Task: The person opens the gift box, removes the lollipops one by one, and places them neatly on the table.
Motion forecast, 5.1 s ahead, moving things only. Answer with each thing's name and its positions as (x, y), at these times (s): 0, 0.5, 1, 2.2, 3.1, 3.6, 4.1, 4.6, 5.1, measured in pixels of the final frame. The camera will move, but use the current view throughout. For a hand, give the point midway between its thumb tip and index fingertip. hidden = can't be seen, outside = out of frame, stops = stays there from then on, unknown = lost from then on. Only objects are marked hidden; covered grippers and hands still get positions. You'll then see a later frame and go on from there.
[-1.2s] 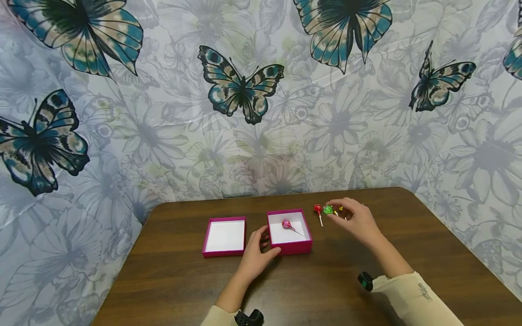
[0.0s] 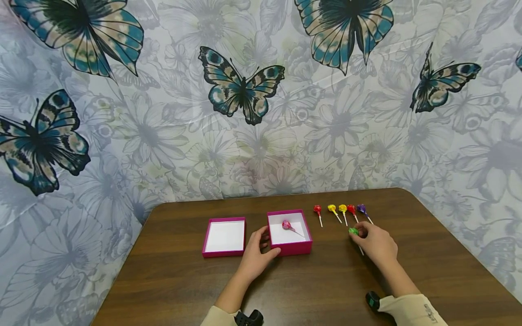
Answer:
right hand: (354, 234) (353, 237) (352, 236) (328, 208) (294, 219) (289, 223) (284, 226) stops

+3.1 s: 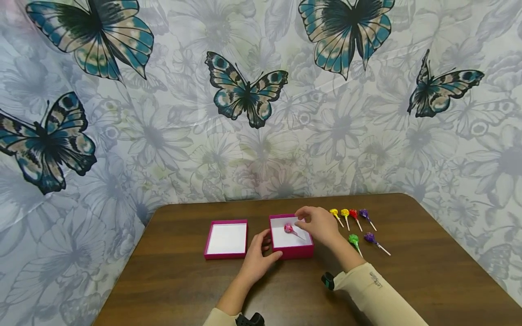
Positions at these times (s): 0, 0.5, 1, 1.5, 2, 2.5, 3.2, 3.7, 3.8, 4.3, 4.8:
pink lollipop: (290, 229) (290, 229) (287, 228) (288, 230) (286, 229) (286, 226) (298, 209) (322, 218) (325, 222) (333, 233) (332, 242)
right hand: (296, 222) (290, 226) (285, 229) (287, 232) (285, 230) (285, 228) (299, 211) (322, 219) (325, 221) (335, 237) (336, 242)

